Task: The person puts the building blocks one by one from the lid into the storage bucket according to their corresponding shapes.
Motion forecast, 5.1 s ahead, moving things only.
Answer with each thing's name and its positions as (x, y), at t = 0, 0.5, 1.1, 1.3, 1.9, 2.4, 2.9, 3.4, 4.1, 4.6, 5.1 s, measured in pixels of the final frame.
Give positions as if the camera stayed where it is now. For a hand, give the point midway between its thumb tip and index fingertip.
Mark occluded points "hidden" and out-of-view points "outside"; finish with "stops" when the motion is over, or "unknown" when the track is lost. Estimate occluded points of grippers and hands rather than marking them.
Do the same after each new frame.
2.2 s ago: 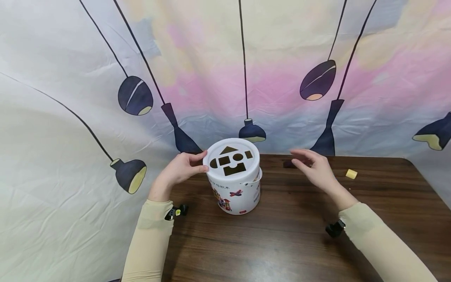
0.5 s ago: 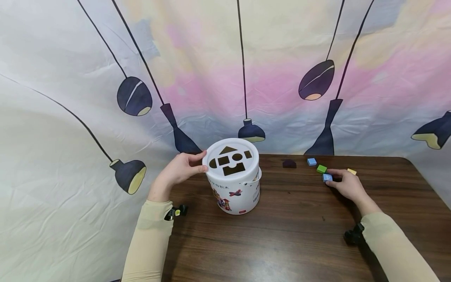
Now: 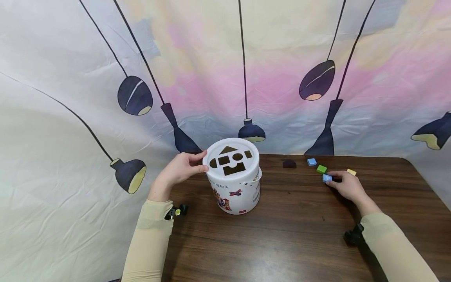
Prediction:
light blue square block: (327, 179) (328, 180) (330, 180) (329, 181) (325, 178) (310, 169) (291, 165) (266, 156) (253, 150) (250, 150) (249, 151)
right hand: (323, 178) (323, 180) (323, 180) (322, 179) (319, 177) (306, 169) (286, 166) (261, 157) (246, 151) (243, 150) (242, 152)

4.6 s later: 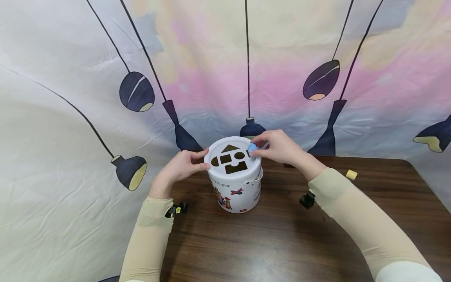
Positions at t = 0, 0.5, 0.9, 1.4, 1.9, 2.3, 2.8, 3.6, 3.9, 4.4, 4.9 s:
right hand: (245, 149) (244, 151) (244, 152) (244, 151) (253, 148) (279, 149) (307, 161) (344, 172) (347, 172) stops

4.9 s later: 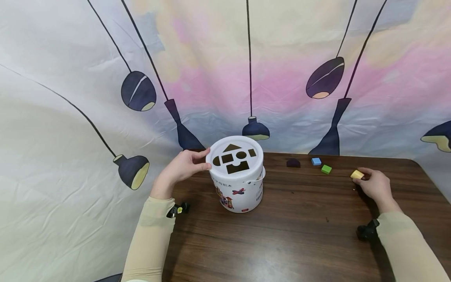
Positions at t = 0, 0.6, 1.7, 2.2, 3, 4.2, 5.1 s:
yellow semicircle block: (357, 175) (356, 174) (315, 157) (288, 153) (241, 154) (216, 158) hidden
right hand: (354, 174) (352, 173) (311, 157) (283, 151) (236, 152) (209, 157) (209, 157)

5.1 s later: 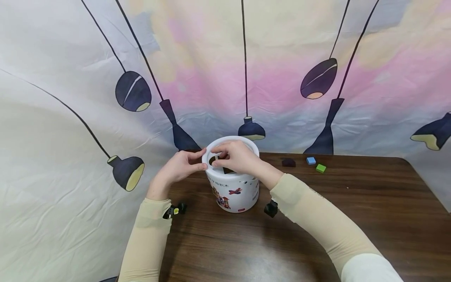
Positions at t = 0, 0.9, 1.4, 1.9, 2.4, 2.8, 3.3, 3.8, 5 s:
right hand: (205, 157) (233, 144) (268, 144) (281, 156) (287, 159) (287, 161) stops

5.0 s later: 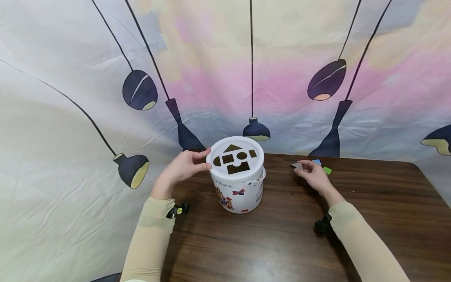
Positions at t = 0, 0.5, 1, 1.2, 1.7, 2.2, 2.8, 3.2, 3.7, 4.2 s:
dark purple triangle block: (297, 165) (291, 160) (280, 147) (273, 144) (256, 143) (243, 143) (233, 146) (231, 147) (232, 147) hidden
right hand: (291, 165) (286, 159) (274, 146) (267, 143) (249, 142) (236, 142) (227, 143) (223, 143) (224, 145) (229, 140)

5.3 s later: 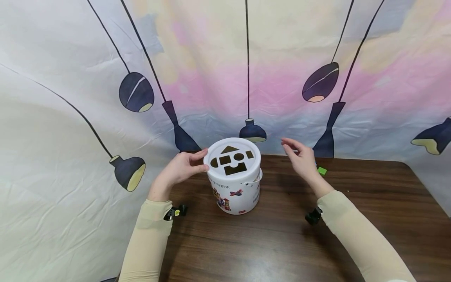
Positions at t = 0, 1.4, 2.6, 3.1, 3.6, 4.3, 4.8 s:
right hand: (278, 142) (319, 166) (320, 170) (319, 171) (318, 171) (320, 170) (326, 170)

